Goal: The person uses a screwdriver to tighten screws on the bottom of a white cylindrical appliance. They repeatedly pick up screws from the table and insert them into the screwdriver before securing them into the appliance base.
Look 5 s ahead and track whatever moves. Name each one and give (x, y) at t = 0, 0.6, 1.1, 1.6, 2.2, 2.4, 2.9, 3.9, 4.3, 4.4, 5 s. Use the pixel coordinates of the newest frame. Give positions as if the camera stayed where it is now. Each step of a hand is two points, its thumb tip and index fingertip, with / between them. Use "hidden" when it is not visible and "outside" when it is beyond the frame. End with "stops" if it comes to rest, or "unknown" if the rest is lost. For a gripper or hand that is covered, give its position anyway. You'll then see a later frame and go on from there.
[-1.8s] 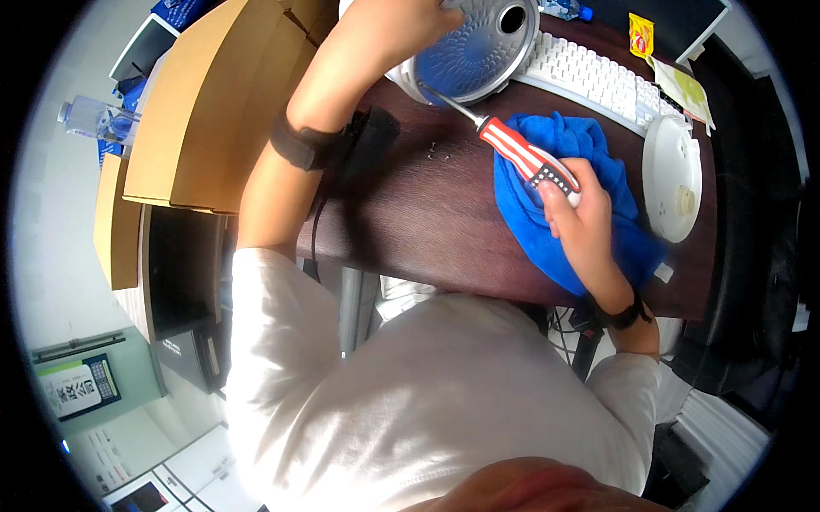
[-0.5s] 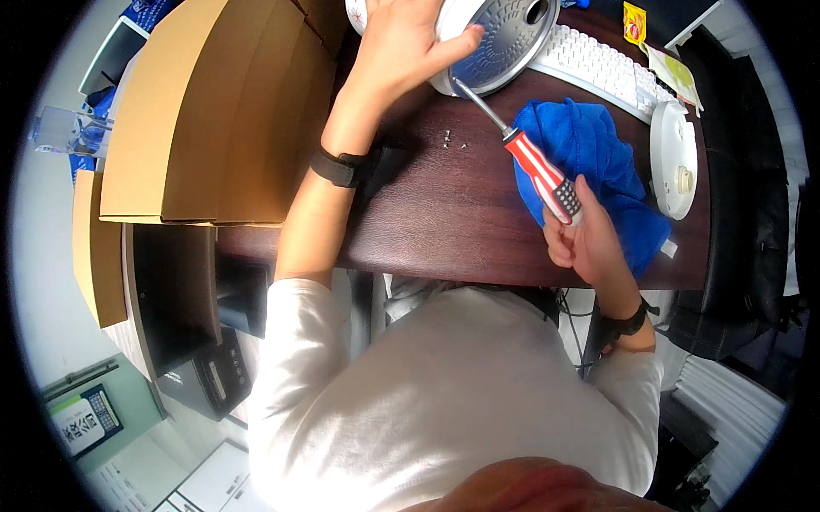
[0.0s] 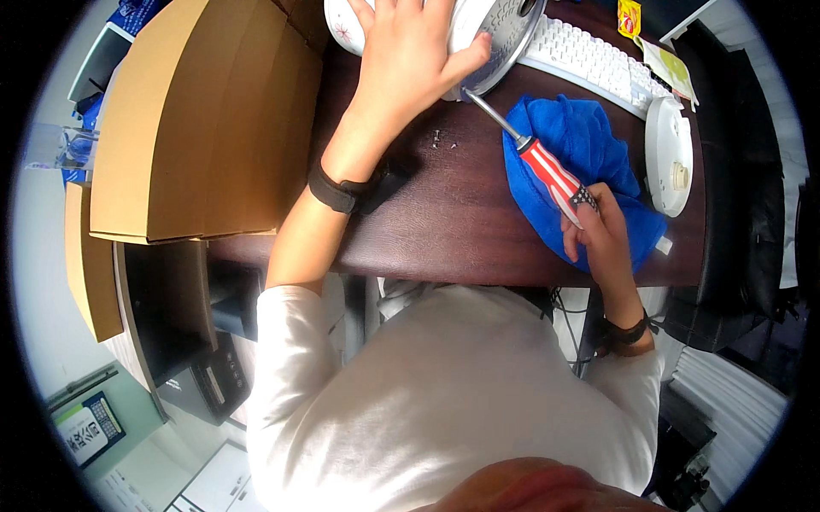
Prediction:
white cylindrical appliance: (442, 28) (439, 8) (434, 10) (450, 11) (447, 9) stops
stars-and-stripes screwdriver: (543, 166) (556, 162) (559, 165) (581, 164) (561, 190) (568, 185) (570, 189) (575, 189) (578, 187) stops
small silver screw: (464, 90) (462, 92) (469, 96) (484, 109) (476, 123) hidden hidden hidden hidden hidden hidden
left hand: (484, 39)/outside (499, 28)/outside (494, 24)/outside (516, 42)/outside (513, 50)/outside unknown
right hand: (581, 198)/(577, 208) (586, 207)/(597, 187) (579, 201)/(595, 176) (601, 194)/(612, 168) (580, 214)/(573, 203) (590, 207)/(582, 190) (606, 195)/(582, 206) (615, 192)/(600, 212) (620, 194)/(603, 203) (620, 198)/(604, 197) (617, 197)/(603, 194)

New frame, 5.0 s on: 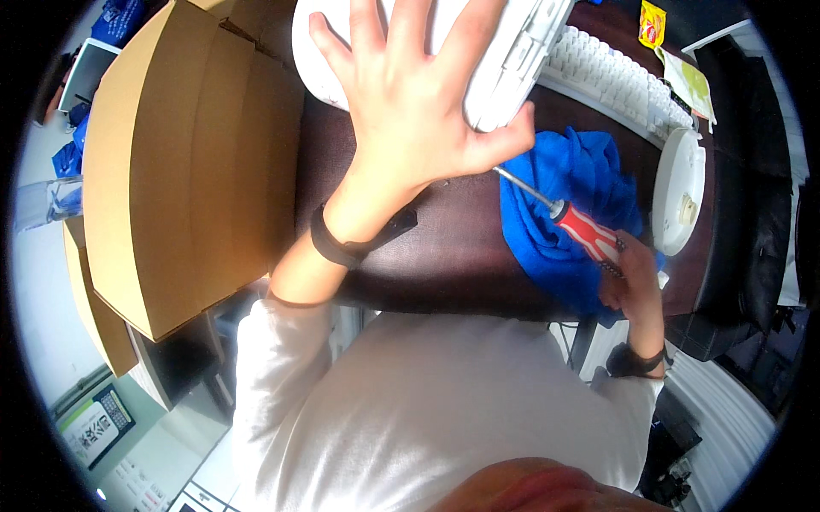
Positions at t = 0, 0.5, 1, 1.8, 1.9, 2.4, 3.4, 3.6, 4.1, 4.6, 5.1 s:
white cylindrical appliance: (429, 51) (428, 28) (428, 26) (432, 26) (429, 27) (425, 47) (420, 34) (420, 38) (460, 42) (465, 41) (459, 66)
stars-and-stripes screwdriver: (579, 228) (570, 230) (562, 232) (577, 224) (576, 227) (574, 228) (595, 227) (599, 221) (603, 226) (600, 230) (589, 231)
left hand: (521, 98)/outside (513, 105)/(489, 3) (508, 110)/(485, 7) (522, 114)/(501, 14) (522, 115)/(494, 15) (521, 111)/(520, 13) (479, 41)/outside (459, 40)/outside (516, 73)/outside (479, 61)/outside (484, 112)/outside
right hand: (615, 250)/(602, 239) (583, 264)/(600, 234) (570, 273)/(582, 239) (583, 264)/(590, 233) (584, 263)/(598, 227) (591, 252)/(586, 231) (630, 241)/(602, 240) (632, 236)/(606, 230) (635, 243)/(610, 231) (631, 245)/(608, 235) (619, 247)/(600, 236)

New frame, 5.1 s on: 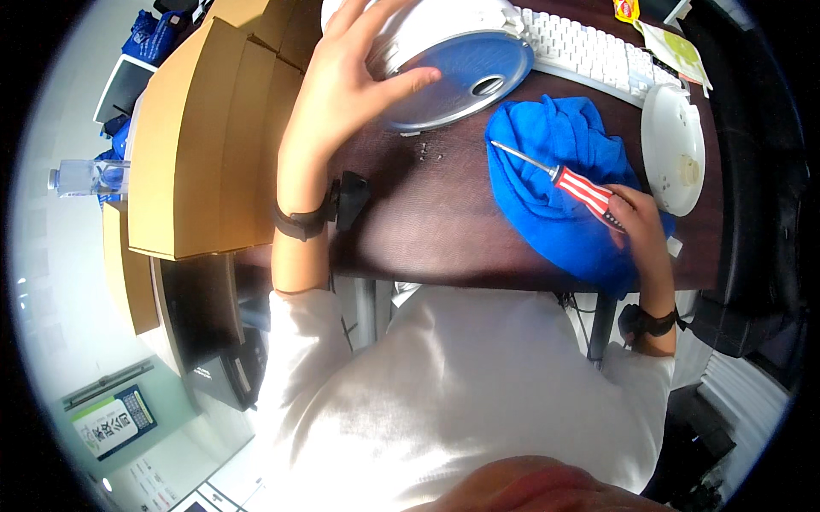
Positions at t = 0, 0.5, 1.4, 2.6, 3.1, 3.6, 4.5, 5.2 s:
stars-and-stripes screwdriver: (579, 188) (553, 191) (543, 184) (564, 190) stops
small silver screw: hidden hidden (461, 150) (474, 140) (476, 143) (476, 147) (472, 153) (464, 146)
left hand: (437, 72)/outside (404, 167)/(397, 153) (453, 155)/(457, 145) (467, 141)/(470, 140) (465, 143)/(470, 143) (465, 142)/(471, 140) (463, 153)/(467, 151) (356, 135)/(352, 107)
right hand: (609, 197)/(594, 195) (580, 200)/(574, 197) (568, 194)/(566, 193) (592, 203)/(584, 199) (594, 207)/(587, 199) (594, 208)/(586, 200) (592, 206)/(583, 203) (586, 211)/(572, 201)

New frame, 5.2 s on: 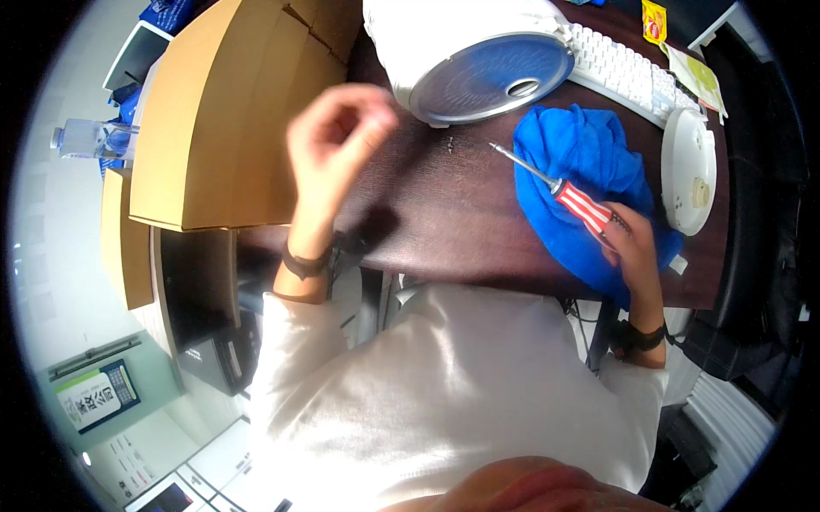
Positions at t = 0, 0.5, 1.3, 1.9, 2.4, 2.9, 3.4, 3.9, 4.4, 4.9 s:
stars-and-stripes screwdriver: (580, 204) (573, 205) (559, 191) (562, 195) (564, 198) (568, 198) (571, 200) (571, 202) (570, 199) (550, 168)
small silver screw: (491, 145) (481, 145) (470, 123) (478, 123) (487, 124) (490, 129) stops
left hand: (390, 119)/(388, 91) (457, 55)/outside (519, 53)/outside (515, 40)/outside unknown
right hand: (604, 222)/(591, 211) (598, 221)/(585, 210) (587, 212)/(577, 199) (582, 220)/(582, 201) (603, 204)/(578, 221) (614, 215)/(583, 220) (617, 223)/(587, 229) (614, 222)/(587, 240) (606, 226)/(583, 228) (587, 233)/(582, 219)

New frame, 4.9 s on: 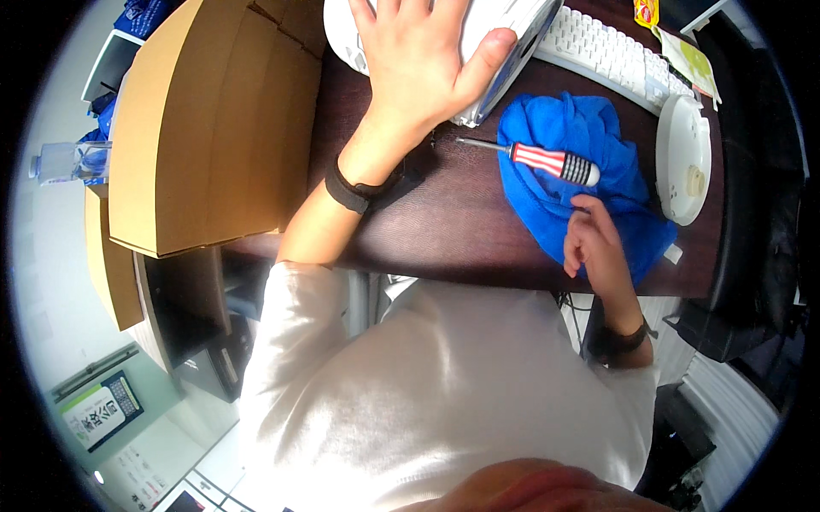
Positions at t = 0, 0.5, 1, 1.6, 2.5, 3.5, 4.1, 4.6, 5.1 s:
stars-and-stripes screwdriver: (539, 159) (535, 167) (570, 188) (566, 188) (570, 188) (560, 192) (570, 184) stops
right hand: (579, 226)/(574, 212) (565, 198)/(578, 166) (580, 224)/(601, 192) (575, 226)/(597, 195) (609, 209)/(594, 204) (603, 207)/(581, 215) (589, 222)/(597, 201) (574, 223)/(599, 195) (577, 222)/(585, 189)

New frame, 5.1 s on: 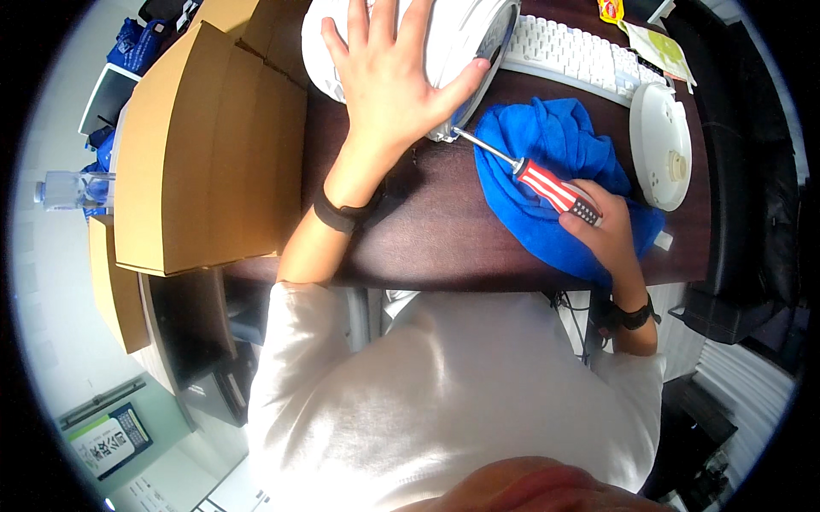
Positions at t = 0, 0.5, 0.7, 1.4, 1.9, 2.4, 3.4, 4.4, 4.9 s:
white cylindrical appliance: (410, 54) (439, 23) (439, 23) (439, 23) (423, 63) (422, 64) (425, 78) stops
stars-and-stripes screwdriver: (545, 183) (552, 168) (545, 170) (545, 177) (543, 175) (554, 182) (517, 193) (498, 183) (530, 187)
small silver screw: hidden hidden hidden hidden hidden hidden hidden (410, 165) (434, 151)
right hand: (558, 220)/(563, 187) (562, 217)/(571, 183) (560, 212)/(569, 179) (560, 213)/(569, 180) (559, 211)/(569, 177) (567, 216)/(579, 185) (538, 218)/(548, 190) (515, 209)/(524, 181) (549, 215)/(550, 185)

